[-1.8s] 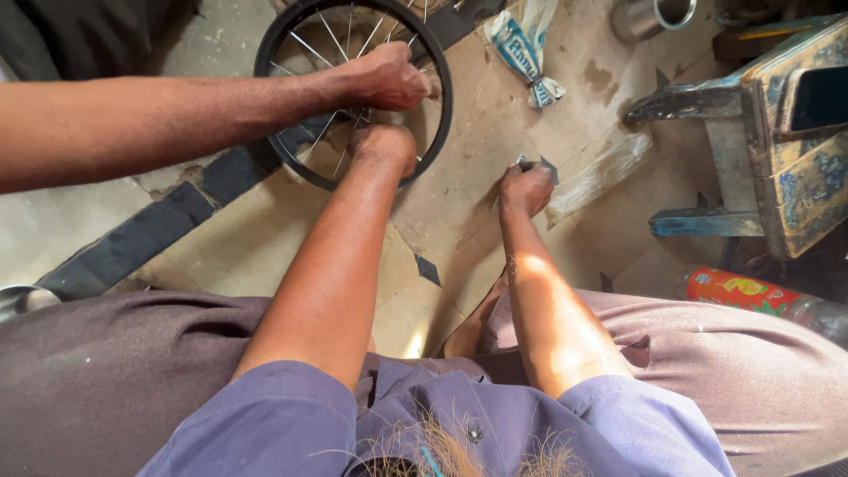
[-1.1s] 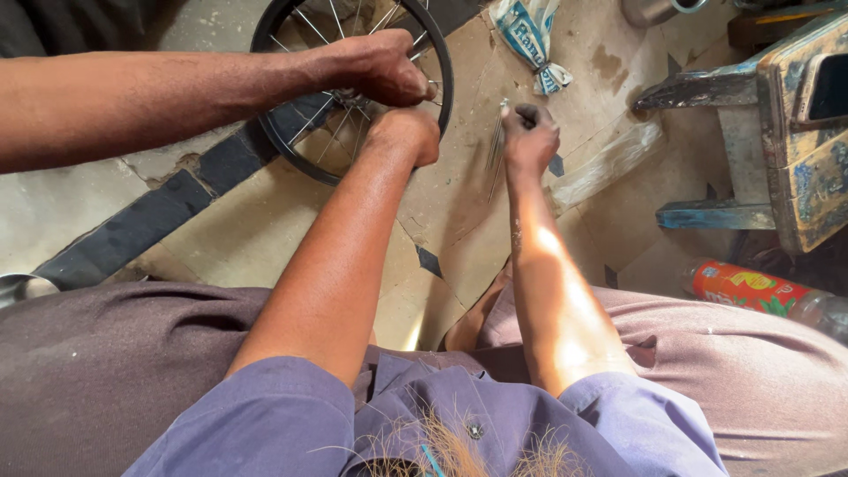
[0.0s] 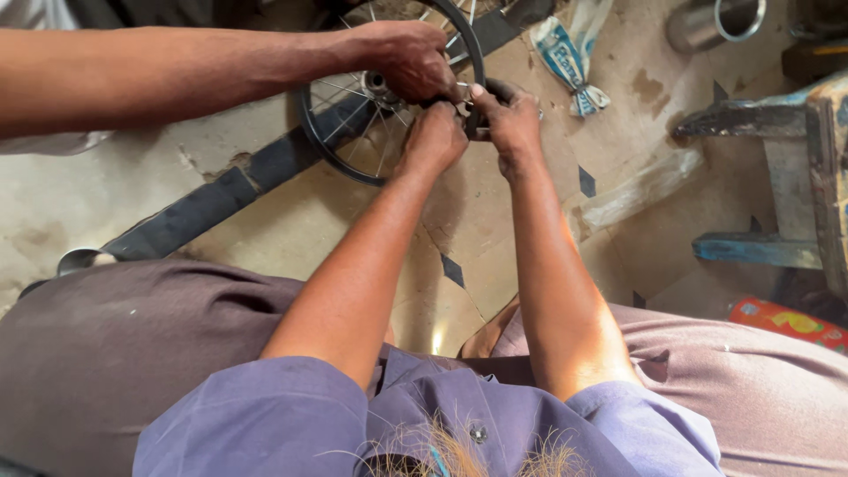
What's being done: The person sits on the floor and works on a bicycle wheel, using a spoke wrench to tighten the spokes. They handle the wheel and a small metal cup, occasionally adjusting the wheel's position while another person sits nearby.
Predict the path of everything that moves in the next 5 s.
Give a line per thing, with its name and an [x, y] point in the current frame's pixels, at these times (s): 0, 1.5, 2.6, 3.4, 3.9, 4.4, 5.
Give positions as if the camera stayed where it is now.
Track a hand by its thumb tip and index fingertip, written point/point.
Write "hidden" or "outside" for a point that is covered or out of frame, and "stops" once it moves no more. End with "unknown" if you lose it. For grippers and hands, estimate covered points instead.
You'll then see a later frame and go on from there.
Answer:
small black spoked bicycle wheel: [387, 85] [385, 85] [387, 81] [402, 75] [403, 78] [412, 78] [414, 76]
blue and white plastic packet: [567, 62] [567, 62] [567, 62] [567, 62] [570, 54] [583, 84] [602, 110]
left hand: [458, 120]/[454, 121] [417, 81]/[424, 85] [428, 80]/[441, 83] [441, 75]/[455, 75] [443, 77]/[459, 80] [452, 80]/[467, 85] [454, 91]/[466, 97]
right hand: [474, 88]/[471, 86] [493, 86]/[497, 87] [476, 108]/[473, 97] [492, 101]/[491, 88] [584, 83]/[595, 77] [575, 121]/[602, 98] [578, 49]/[548, 55]

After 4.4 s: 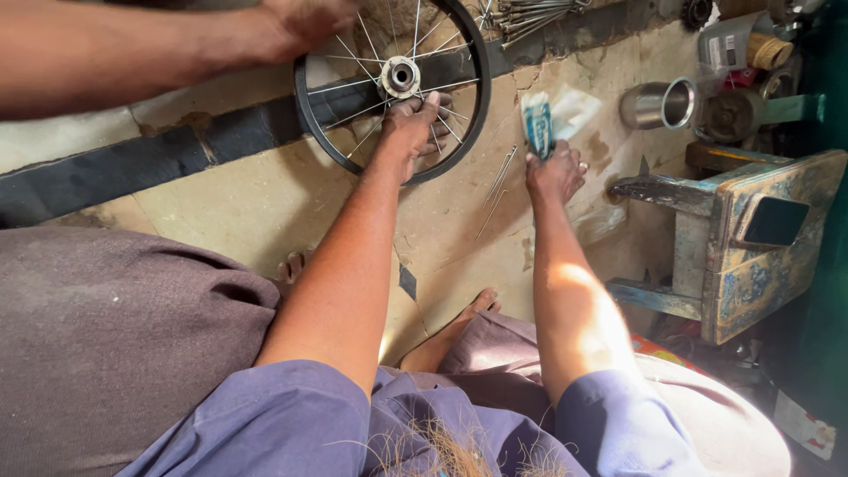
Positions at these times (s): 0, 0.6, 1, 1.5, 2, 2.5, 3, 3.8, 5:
blue and white plastic packet: [543, 127] [554, 151] stops
left hand: [436, 95]/[448, 103] [435, 106]/[443, 114] [434, 109]/[440, 120] [430, 96]/[439, 113] [433, 89]/[445, 106] [441, 92]/[444, 113] stops
right hand: [531, 158]/[556, 143] [551, 97]/[521, 94] [513, 133]/[517, 128] [488, 119]/[501, 100] [483, 141]/[480, 130] [478, 122]/[479, 114] [474, 116]/[482, 97] [475, 121]/[476, 111] [477, 119]/[474, 113]

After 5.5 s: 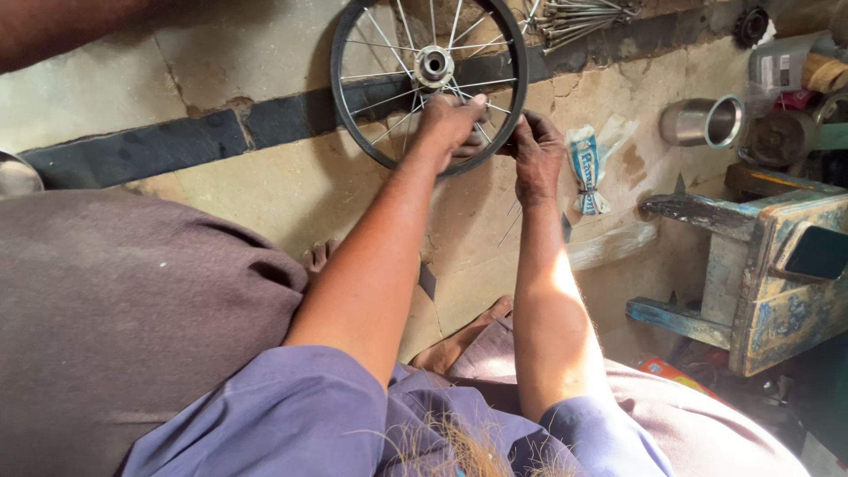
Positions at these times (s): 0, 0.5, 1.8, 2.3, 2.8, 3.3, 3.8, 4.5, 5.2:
small black spoked bicycle wheel: [429, 73] [417, 77] [439, 81] [453, 81] [450, 83] [453, 91] [448, 89] stops
left hand: [482, 101]/[480, 120] [463, 132]/[445, 135] [476, 148]/[464, 138] [467, 157]/[462, 151] [470, 158]/[460, 149] [470, 165]/[457, 155] [494, 147]/[478, 147] [493, 144]/[479, 139] [500, 145]/[482, 133]
right hand: [519, 115]/[511, 113] [514, 114]/[516, 96] outside [523, 10]/[526, 11] [533, 8]/outside [564, 32]/[560, 9] [523, 166]/[525, 165] [490, 169]/[501, 152] [497, 163]/[494, 159]

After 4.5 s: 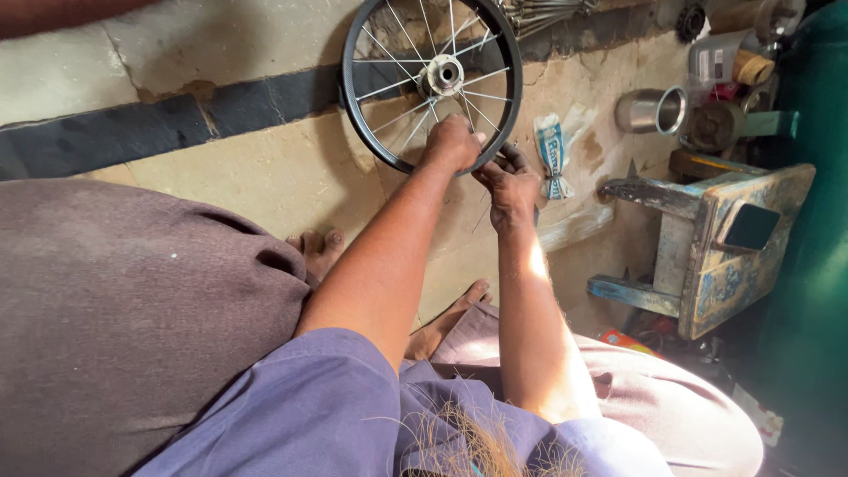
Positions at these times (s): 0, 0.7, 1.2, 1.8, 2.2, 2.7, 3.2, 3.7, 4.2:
left hand: [482, 136]/[467, 131] [488, 138]/[469, 126] [489, 136]/[475, 130] [491, 136]/[472, 133] [493, 135]/[476, 129] [482, 158]/[482, 153] [481, 160]/[481, 157] [486, 154]/[486, 151] [486, 156]/[492, 148]
right hand: [482, 161]/[492, 144] [490, 156]/[487, 151] [493, 156]/[489, 150] [493, 154]/[489, 149] [505, 151]/[497, 146] [519, 137]/[501, 145] [518, 136]/[499, 148] [522, 135]/[502, 148] [523, 131]/[500, 147]

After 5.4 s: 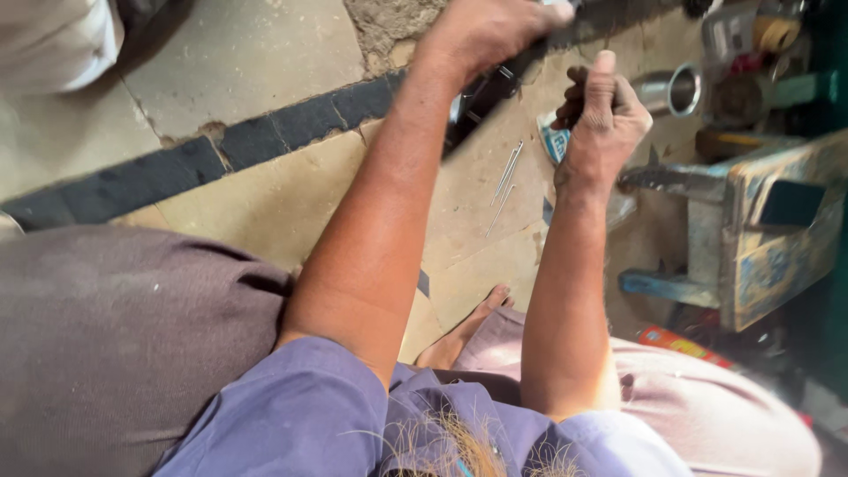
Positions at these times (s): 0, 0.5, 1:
left hand: [560, 7]/[543, 16] [520, 34]/[511, 24] [519, 21]/[538, 4]
right hand: [609, 57]/[573, 78] [585, 85]/[563, 91] [519, 67]/[466, 72]

